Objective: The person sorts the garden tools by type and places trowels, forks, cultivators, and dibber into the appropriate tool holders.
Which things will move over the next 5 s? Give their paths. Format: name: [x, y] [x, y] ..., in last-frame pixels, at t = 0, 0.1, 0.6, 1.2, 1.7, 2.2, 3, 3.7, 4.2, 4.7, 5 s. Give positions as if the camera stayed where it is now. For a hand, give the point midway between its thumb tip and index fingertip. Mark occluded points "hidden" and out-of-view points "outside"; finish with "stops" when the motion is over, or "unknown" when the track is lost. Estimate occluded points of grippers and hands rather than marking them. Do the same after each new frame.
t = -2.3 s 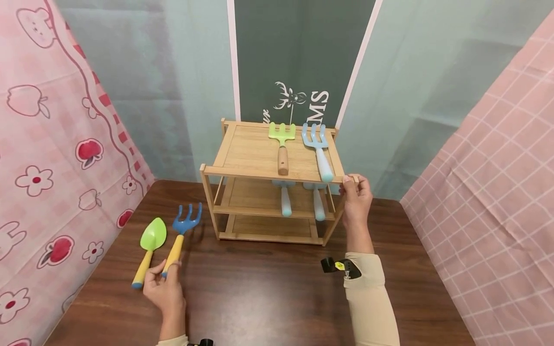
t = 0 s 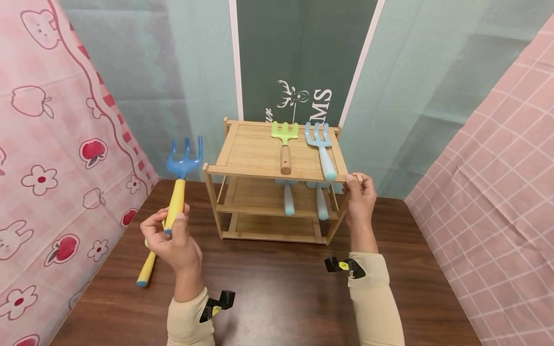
blue cultivator with yellow handle: [180, 185] [180, 182] [198, 172] [216, 155] [227, 149] [233, 145] [239, 144] stops
left hand: [174, 216] [176, 213] [196, 200] [213, 175] [224, 163] [230, 155] [238, 158] [242, 164] [241, 169] [243, 191] [238, 199]

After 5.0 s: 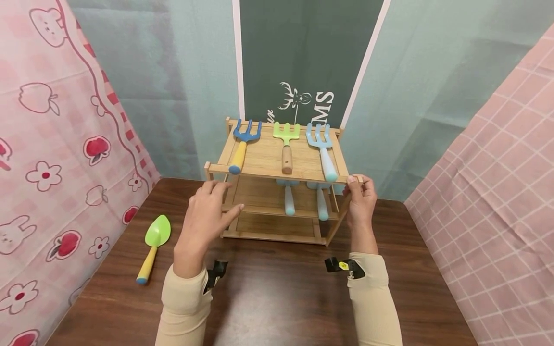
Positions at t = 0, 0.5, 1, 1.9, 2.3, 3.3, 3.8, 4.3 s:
left hand: [240, 198] [232, 214] [220, 228] [195, 240] [185, 249] [163, 263] [152, 268] [149, 274]

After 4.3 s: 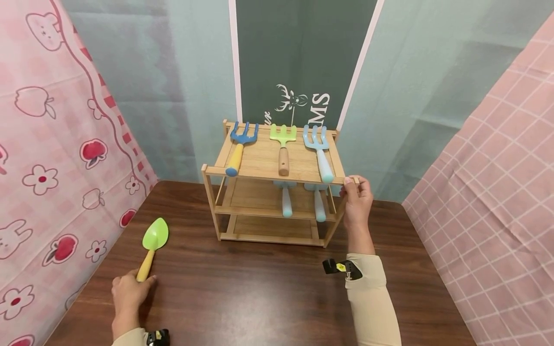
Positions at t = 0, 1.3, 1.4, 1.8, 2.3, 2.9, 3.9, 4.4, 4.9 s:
green trowel with yellow handle: [151, 251] [150, 258] [151, 261] [152, 255] [164, 257] [172, 253] [194, 249] [201, 239] [214, 229]
left hand: [146, 277] [140, 272] [140, 273] [140, 273] [150, 281] [166, 286] [182, 281] [190, 271] [204, 257]

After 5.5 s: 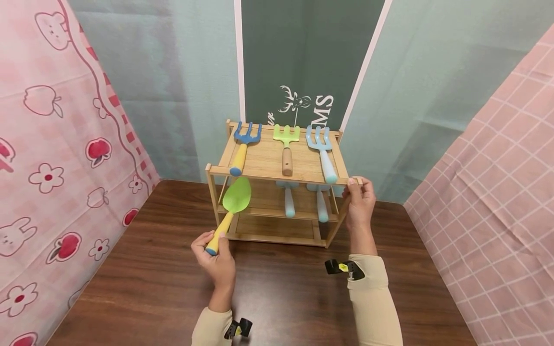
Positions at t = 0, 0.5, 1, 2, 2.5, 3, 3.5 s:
green trowel with yellow handle: [230, 214] [232, 204] [235, 196] [240, 194] [242, 195] stops
left hand: [220, 239] [225, 223] [232, 209] [242, 204] [246, 209] stops

